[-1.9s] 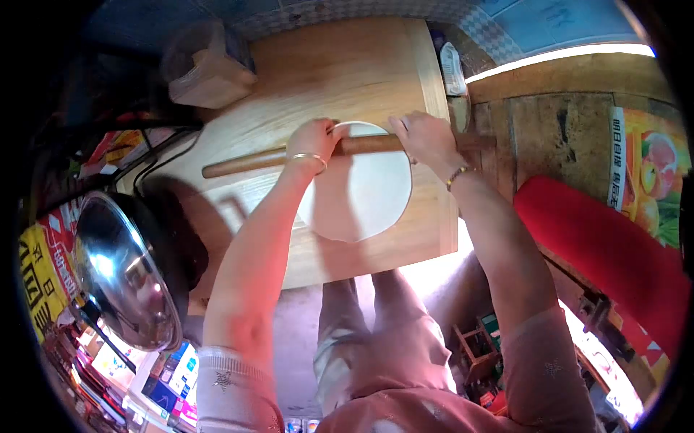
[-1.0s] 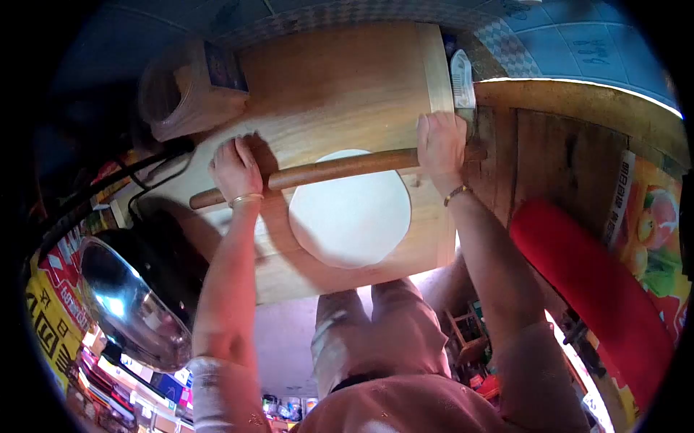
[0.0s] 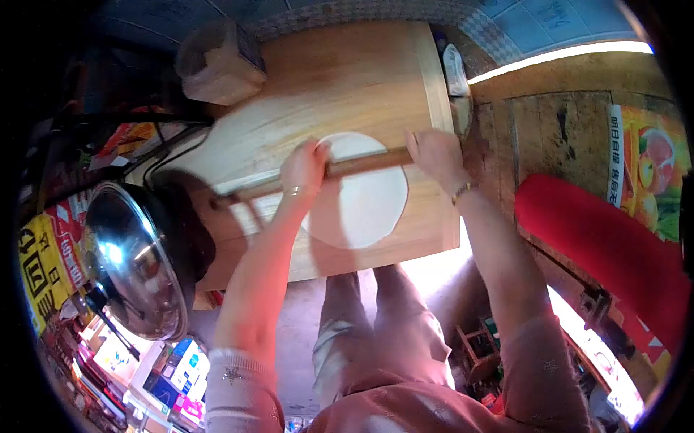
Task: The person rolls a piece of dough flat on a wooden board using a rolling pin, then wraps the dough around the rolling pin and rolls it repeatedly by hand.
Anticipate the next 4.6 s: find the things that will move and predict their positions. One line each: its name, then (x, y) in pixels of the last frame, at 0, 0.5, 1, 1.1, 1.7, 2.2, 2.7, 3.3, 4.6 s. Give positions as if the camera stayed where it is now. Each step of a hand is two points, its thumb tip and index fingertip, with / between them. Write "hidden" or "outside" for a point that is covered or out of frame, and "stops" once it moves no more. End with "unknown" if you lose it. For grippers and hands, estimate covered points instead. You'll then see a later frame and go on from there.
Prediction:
long wooden rolling pin: (349, 168) (349, 171) (344, 140) (345, 157) (359, 190) (352, 145) (348, 131) (305, 101) (206, 146)
flat round sheet of dough: (354, 191) (343, 177) (343, 177) (343, 177) (345, 197) (344, 184) (344, 184) (346, 185) (324, 189)
left hand: (325, 146)/(316, 154) (258, 160)/(258, 162) (264, 118)/(258, 123) (286, 142)/(272, 147) (295, 186)/(289, 188) (257, 111)/(258, 115) (251, 105)/(250, 105) (311, 200)/(306, 200) (356, 183)/(336, 148)
right hand: (409, 136)/(422, 147) (424, 148)/(426, 148) (407, 106)/(415, 111) (407, 135)/(418, 140) (398, 147)/(420, 161) (419, 114)/(421, 114) (395, 116)/(408, 112) (327, 83)/(329, 63) (167, 104)/(176, 107)

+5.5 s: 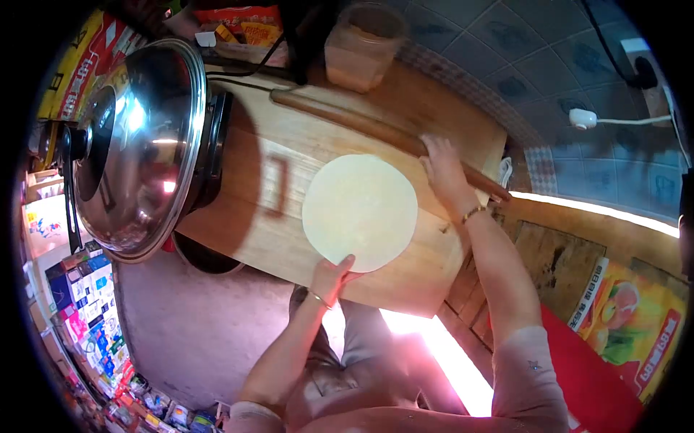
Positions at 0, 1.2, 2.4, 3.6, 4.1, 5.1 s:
long wooden rolling pin: (396, 137) (361, 250) (378, 262) (393, 267) (426, 206) (412, 236)
flat round sheet of dough: (360, 212) (363, 214) (370, 260) (379, 263) (409, 203) (403, 225)
left hand: (350, 253)/(352, 251) (353, 271)/(355, 240) (369, 257)/(367, 244) (382, 256)/(379, 246) (412, 189)/(419, 169) (391, 231)/(397, 209)
right hand: (424, 160)/(425, 136) (353, 263)/(365, 239) (374, 259)/(383, 251) (383, 257)/(389, 253) (410, 195)/(418, 182) (394, 241)/(409, 223)

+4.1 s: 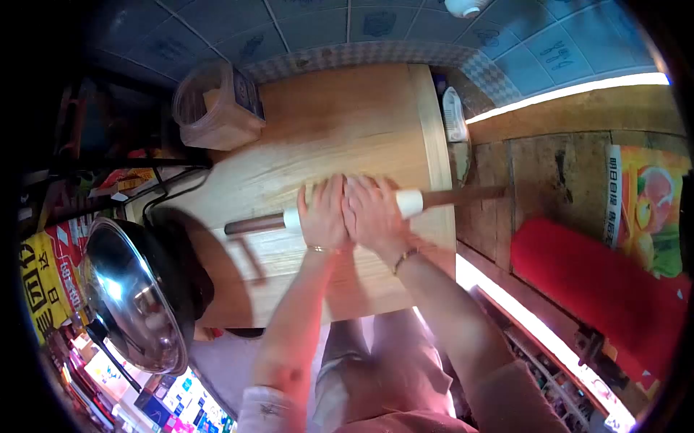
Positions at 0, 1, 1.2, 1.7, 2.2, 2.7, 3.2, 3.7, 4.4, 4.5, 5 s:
long wooden rolling pin: (364, 208) (369, 240) (367, 207) (366, 174) (376, 191) (350, 236) (357, 236) (363, 226) (377, 245) (354, 219) (319, 166)
flat round sheet of dough: (354, 210) (362, 231) (359, 208) (358, 173) (368, 182) (354, 228) (346, 211) (346, 209) (354, 226) (348, 224) (314, 170)
left hand: (344, 198)/(339, 175) (353, 244)/(345, 222) (356, 188)/(349, 163) (354, 164)/(347, 161) (361, 169)/(350, 143) (327, 257)/(317, 235) (333, 244)/(316, 217) (360, 239)/(335, 214) (361, 244)/(336, 219) (338, 216)/(307, 192) (301, 161)/(294, 155)
right hand: (345, 205)/(348, 186) (356, 255)/(360, 231) (353, 201)/(358, 179) (358, 160)/(370, 164) (433, 196)/(446, 186) (441, 236)/(455, 220) (364, 221)/(365, 232) (348, 228)/(340, 194) (354, 242)/(347, 211) (334, 213)/(327, 187) (303, 162)/(310, 151)

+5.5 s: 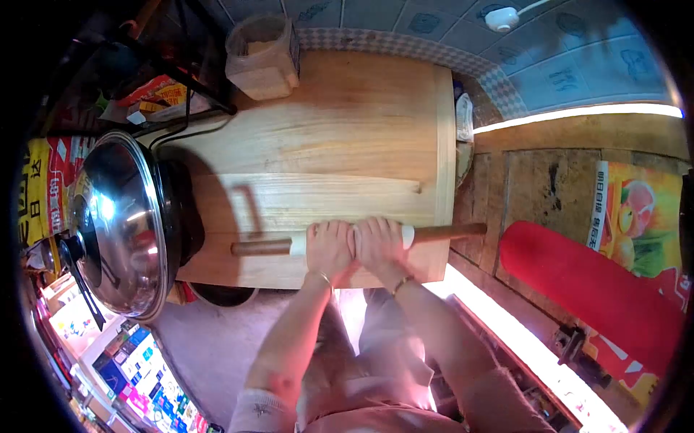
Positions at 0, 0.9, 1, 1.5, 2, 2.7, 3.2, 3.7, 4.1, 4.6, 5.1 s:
long wooden rolling pin: (359, 238) (358, 113) (359, 150) (369, 198) (370, 140) (381, 196) (382, 148) (387, 156) (350, 223) (364, 203) (357, 180)
flat round sheet of dough: (352, 238) (349, 113) (348, 151) (356, 193) (355, 140) (366, 194) (375, 148) (378, 154) (365, 185) (354, 195) (350, 171)
left hand: (351, 234)/(344, 228) (343, 108)/(334, 120) (347, 135)/(338, 143) (348, 203)/(343, 181) (353, 132)/(349, 124) (359, 191)/(357, 175) (357, 140)/(353, 129) (377, 124)/(360, 101) (324, 216)/(322, 193) (331, 221)/(331, 201) (344, 184)/(332, 156)
right hand: (354, 233)/(359, 228) (354, 110)/(362, 112) (357, 139)/(365, 140) (354, 206)/(361, 187) (355, 136)/(361, 126) (365, 196)/(372, 180) (405, 142)/(409, 135) (416, 149)/(425, 144) (393, 267)/(410, 256) (406, 219)/(408, 223) (346, 165)/(347, 146)

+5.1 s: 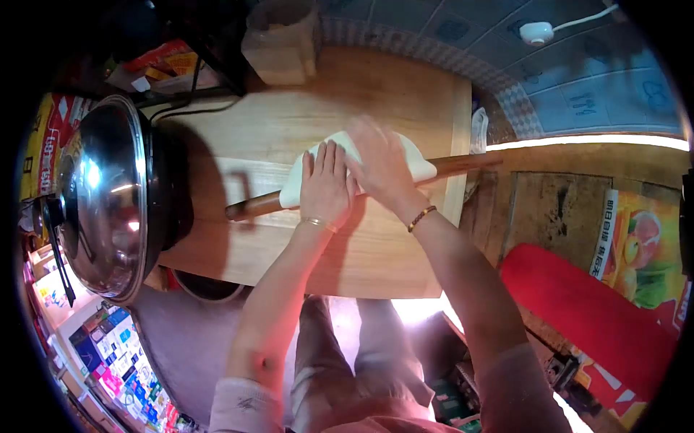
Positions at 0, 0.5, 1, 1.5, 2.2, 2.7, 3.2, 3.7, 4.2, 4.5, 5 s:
long wooden rolling pin: (364, 182) (372, 228) (374, 238) (372, 223) (379, 152) (374, 134) (377, 198) (381, 157) (365, 268) (375, 231) (382, 159)
flat round sheet of dough: (358, 171) (361, 193) (363, 198) (364, 196) (366, 153) (364, 135) (361, 196) (367, 155) (355, 266) (360, 229) (370, 158)
left hand: (350, 184)/(341, 153) (363, 249)/(356, 219) (364, 246)/(359, 213) (367, 209)/(359, 179) (367, 143)/(359, 115) (364, 125)/(352, 131) (362, 192)/(357, 177) (372, 152)/(368, 139) (358, 248)/(352, 242) (356, 220)/(354, 204) (365, 146)/(359, 143)
right hand: (355, 163)/(358, 144) (357, 247)/(367, 210) (358, 246)/(372, 213) (362, 211)/(376, 181) (367, 153)/(374, 129) (375, 124)/(382, 131) (364, 211)/(372, 196) (374, 152)/(382, 141) (365, 252)/(372, 245) (361, 226)/(369, 212) (384, 154)/(390, 150)

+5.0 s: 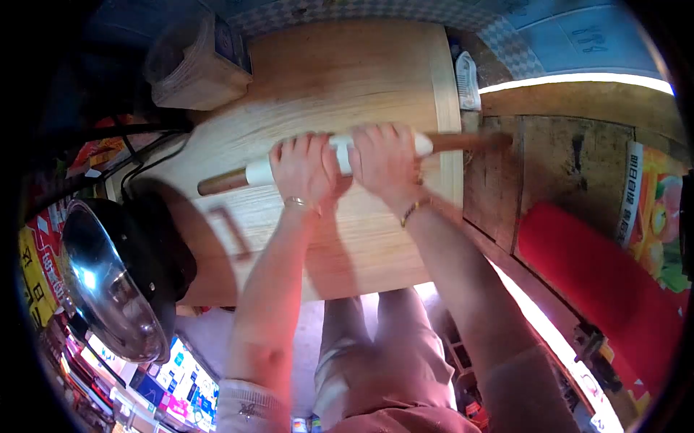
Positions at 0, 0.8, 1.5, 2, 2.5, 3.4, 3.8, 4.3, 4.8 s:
long wooden rolling pin: (352, 153) (366, 220) (348, 200) (344, 212) (331, 206) (362, 244) (370, 247) (343, 216) (301, 151)
flat round sheet of dough: (338, 155) (349, 221) (343, 167) (321, 202) (310, 182) (325, 203) (333, 206) (330, 215) (291, 160)
left hand: (327, 145)/(321, 141) (347, 213)/(339, 189) (284, 171)/(278, 159) (312, 239)/(304, 219) (324, 212)/(300, 185) (355, 238)/(333, 210) (363, 246)/(338, 219) (312, 195)/(282, 171) (282, 172)/(258, 158)
right hand: (352, 148)/(358, 139) (351, 223)/(355, 200) (428, 238)/(445, 219) (412, 218)/(418, 209) (310, 207)/(306, 166) (347, 241)/(340, 205) (358, 246)/(351, 211) (315, 197)/(305, 162) (293, 151)/(294, 125)

